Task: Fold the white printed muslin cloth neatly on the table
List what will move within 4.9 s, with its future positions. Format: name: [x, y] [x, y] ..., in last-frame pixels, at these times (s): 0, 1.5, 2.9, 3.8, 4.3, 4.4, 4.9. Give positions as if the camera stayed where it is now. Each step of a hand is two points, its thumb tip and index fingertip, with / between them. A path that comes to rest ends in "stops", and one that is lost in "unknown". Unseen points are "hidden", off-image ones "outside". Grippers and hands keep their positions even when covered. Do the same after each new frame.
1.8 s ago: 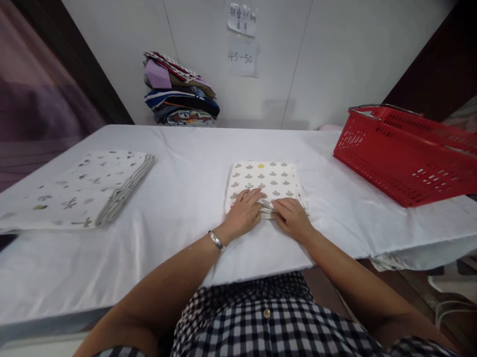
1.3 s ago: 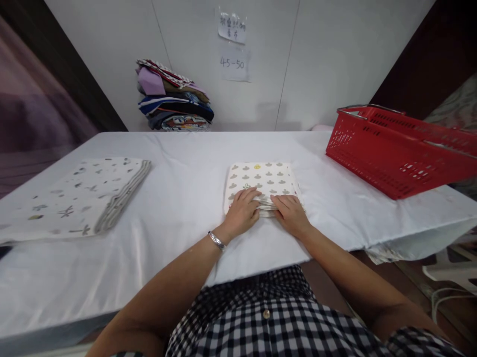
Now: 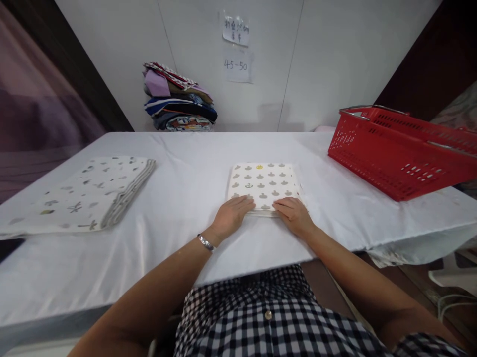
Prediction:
left hand: [245, 208]/[255, 205] [232, 210]/[239, 204] [233, 212]/[237, 206] [233, 216]/[243, 204] [252, 209]/[254, 196] stops
right hand: [277, 210]/[271, 207] [246, 214]/[239, 213] [239, 212]/[232, 213] [261, 214]/[253, 201] [279, 216]/[276, 199] [278, 215]/[275, 199] [270, 184]/[274, 174]

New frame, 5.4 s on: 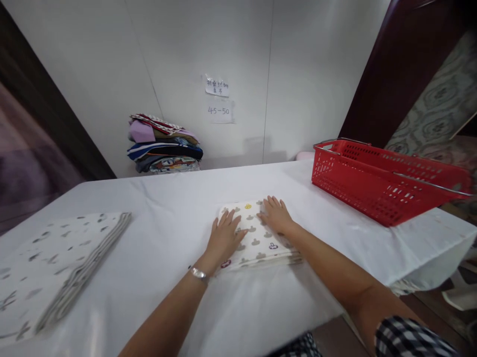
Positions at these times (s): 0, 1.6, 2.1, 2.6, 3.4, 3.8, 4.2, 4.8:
folded white muslin cloth with boat print: [255, 234] [243, 229] [244, 229] [245, 229] [249, 232] [244, 233] [248, 234] [252, 233]
left hand: [245, 233]/[242, 221] [218, 216]/[206, 208] [220, 219]/[210, 208] [222, 225]/[212, 214] [224, 251]/[235, 238] [259, 289]/[273, 267] [247, 263]/[254, 251] [207, 242]/[205, 226]
right hand: [260, 216]/[265, 203] [273, 231]/[281, 217] [275, 231]/[285, 217] [276, 222]/[285, 209] [280, 240]/[292, 221] [268, 222]/[267, 209] [269, 223]/[269, 213] [253, 269]/[241, 254]

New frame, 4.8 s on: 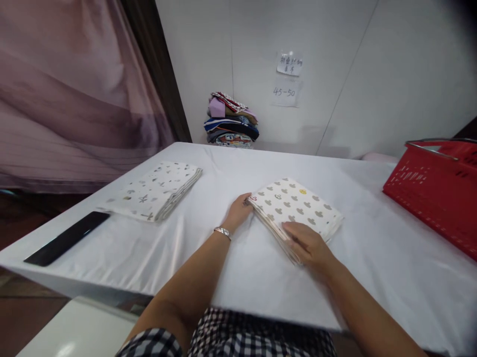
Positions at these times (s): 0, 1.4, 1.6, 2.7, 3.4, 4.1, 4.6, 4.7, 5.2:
left hand: [251, 207]/[251, 194] [259, 214]/[270, 208] [284, 241]/[295, 236] [266, 228]/[277, 232] [266, 209]/[264, 211] [265, 210]/[265, 212] [264, 211]/[264, 215] stops
right hand: [291, 243]/[282, 226] [294, 261]/[282, 246] [297, 260]/[285, 246] [324, 224]/[329, 220] [283, 208]/[279, 207] [271, 208]/[271, 214] [269, 208]/[269, 212] [269, 208]/[268, 212] [274, 200]/[269, 201]

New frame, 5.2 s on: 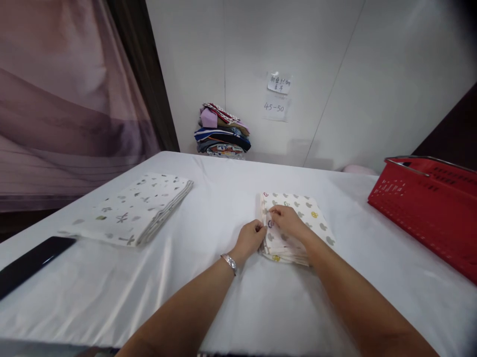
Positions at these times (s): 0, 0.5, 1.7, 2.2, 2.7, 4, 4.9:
folded white muslin cloth with boat print: [295, 225] [294, 226] [295, 227] [292, 227] [295, 226] [306, 229] [303, 233]
left hand: [265, 228]/[264, 234] [265, 228]/[264, 234] [269, 235]/[269, 237] [273, 242]/[271, 249] [270, 234]/[264, 233] [261, 226]/[267, 222] [299, 220]/[293, 207]
right hand: [274, 216]/[268, 216] [267, 206]/[267, 211] [265, 220]/[258, 212] [307, 234]/[301, 225] [327, 243]/[327, 230] [324, 273]/[311, 253] [313, 217]/[322, 210]

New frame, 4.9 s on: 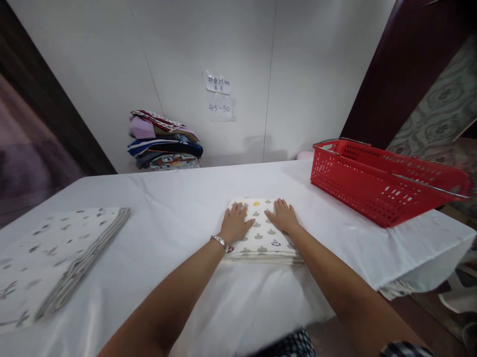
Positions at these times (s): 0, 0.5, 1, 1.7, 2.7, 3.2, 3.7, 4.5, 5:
folded white muslin cloth with boat print: [261, 229] [261, 229] [262, 230] [262, 230] [241, 227] [238, 231] stops
left hand: [254, 219]/[248, 208] [253, 209]/[246, 199] [253, 209]/[247, 199] [232, 230]/[222, 219] [237, 267]/[238, 257] [213, 250]/[213, 253] [216, 252]/[216, 259] [221, 254]/[218, 263] [220, 255]/[218, 266]
right hand: [267, 211]/[275, 202] [266, 211]/[274, 202] [256, 211]/[259, 201] [266, 205]/[270, 201] [270, 223]/[273, 220] [213, 237]/[216, 240] [214, 233]/[214, 239] [207, 220]/[207, 224] [209, 221]/[201, 213]

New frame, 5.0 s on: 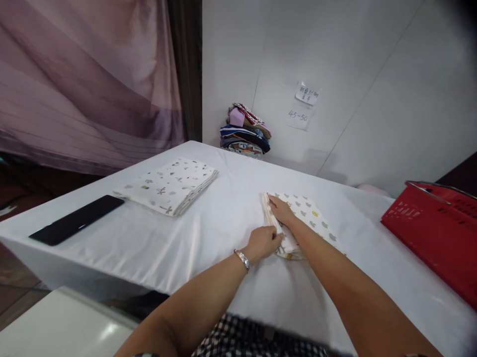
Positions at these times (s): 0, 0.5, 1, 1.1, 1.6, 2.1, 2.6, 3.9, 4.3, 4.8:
left hand: [281, 235]/[276, 243] [272, 223]/[271, 224] [271, 225]/[270, 213] [271, 225]/[271, 213] [271, 221]/[272, 217] [272, 202]/[268, 199] [272, 201]/[269, 195] [278, 249]/[284, 242] [294, 235]/[292, 222] [289, 237]/[287, 221]
right hand: [272, 204]/[267, 196] [277, 211]/[271, 203] [275, 236]/[273, 222] [274, 239]/[274, 223] [274, 241]/[272, 224] [266, 243]/[270, 224] [265, 250]/[265, 229] [323, 239]/[324, 228] [309, 228]/[312, 213] [290, 219]/[292, 206]

